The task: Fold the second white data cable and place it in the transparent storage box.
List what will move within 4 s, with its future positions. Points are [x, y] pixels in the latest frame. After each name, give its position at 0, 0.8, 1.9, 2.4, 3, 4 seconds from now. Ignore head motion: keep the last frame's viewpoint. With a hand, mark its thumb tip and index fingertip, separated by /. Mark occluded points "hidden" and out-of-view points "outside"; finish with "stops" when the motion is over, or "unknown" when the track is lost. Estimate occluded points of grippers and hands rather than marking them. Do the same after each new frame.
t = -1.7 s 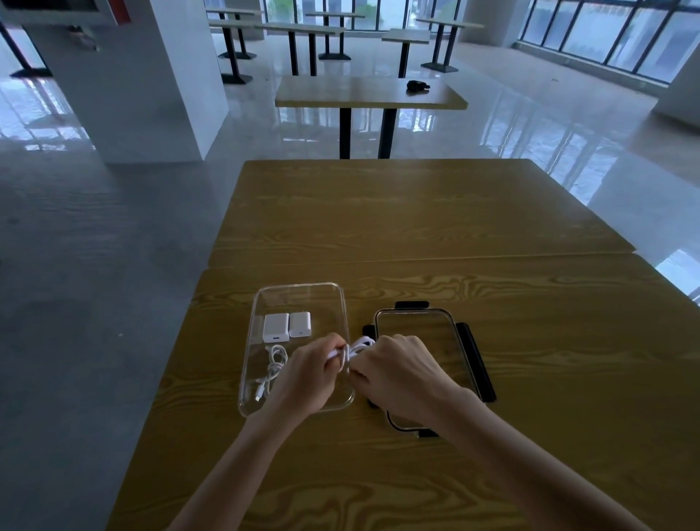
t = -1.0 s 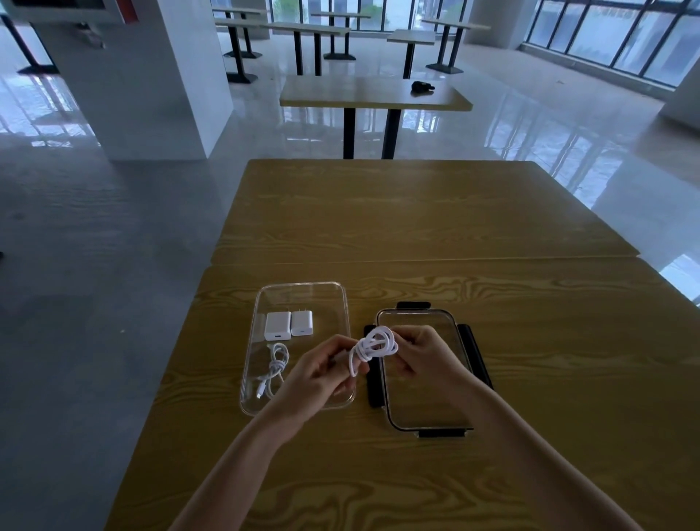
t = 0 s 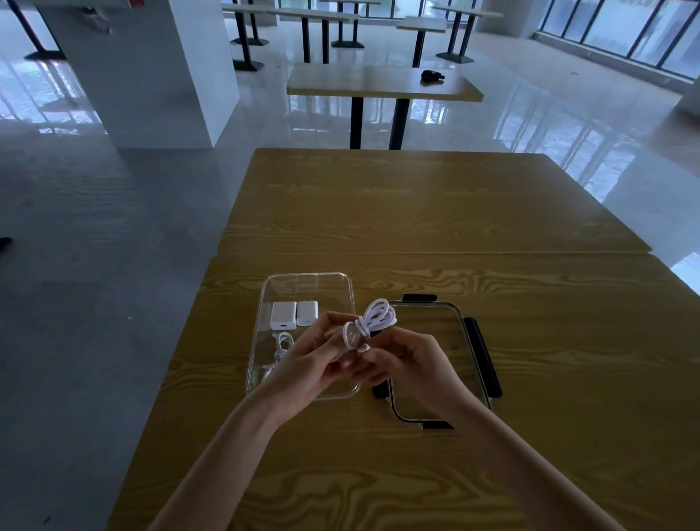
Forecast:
white data cable: [369, 324] [369, 328] [344, 317] [326, 333] [311, 330] [305, 345]
left hand: [358, 338]/[368, 328] [368, 336]/[364, 331] [364, 317]/[370, 316] [344, 331]/[353, 333] [310, 334]/[325, 323] [307, 342]/[314, 345]
right hand: [361, 354]/[356, 353] [357, 339]/[350, 347] [357, 332]/[353, 314] [342, 342]/[343, 340] [321, 332]/[317, 331] [316, 351]/[308, 355]

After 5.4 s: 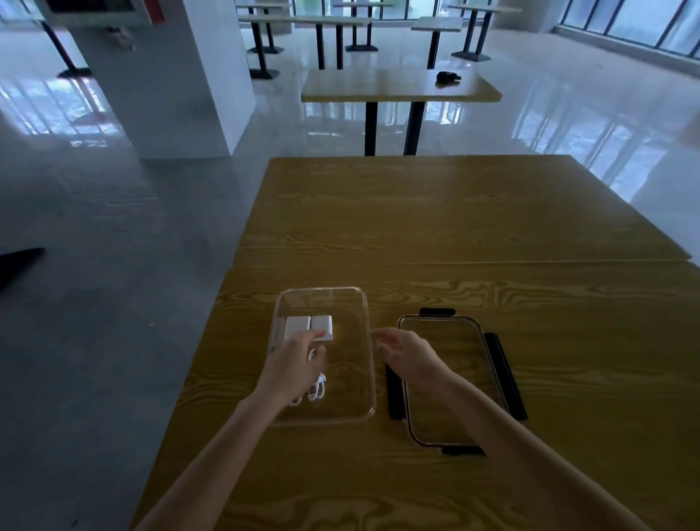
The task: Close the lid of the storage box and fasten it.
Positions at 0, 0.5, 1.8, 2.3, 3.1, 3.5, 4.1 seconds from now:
clear lid with black latches: [452, 379] [452, 379] [456, 384] [474, 370] [379, 344] [331, 345] [320, 351]
left hand: [327, 340]/[327, 319] [408, 355]/[410, 336] [415, 389]/[391, 378] [420, 366]/[403, 352] [314, 345]/[316, 338] [267, 347]/[259, 333] [258, 354]/[247, 344]
right hand: [378, 342]/[371, 328] [495, 365]/[482, 354] [515, 397]/[511, 396] [537, 386]/[529, 386] [448, 352]/[439, 353] [394, 351]/[390, 350] [382, 360]/[378, 360]

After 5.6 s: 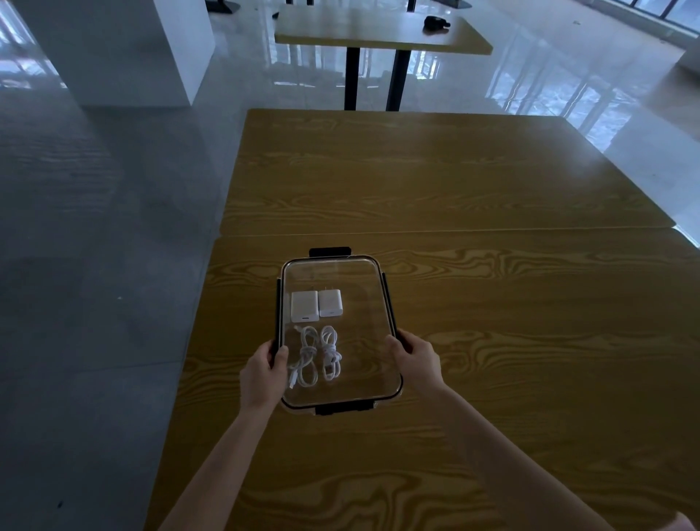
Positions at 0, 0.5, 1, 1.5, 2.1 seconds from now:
left hand: [286, 343]/[278, 336] [357, 402]/[325, 318] [357, 410]/[347, 332] [353, 417]/[343, 343] [351, 406]/[347, 334]
right hand: [389, 334]/[391, 327] [361, 302]/[365, 264] [331, 276]/[330, 245] [323, 265]/[329, 243] [320, 267]/[332, 242]

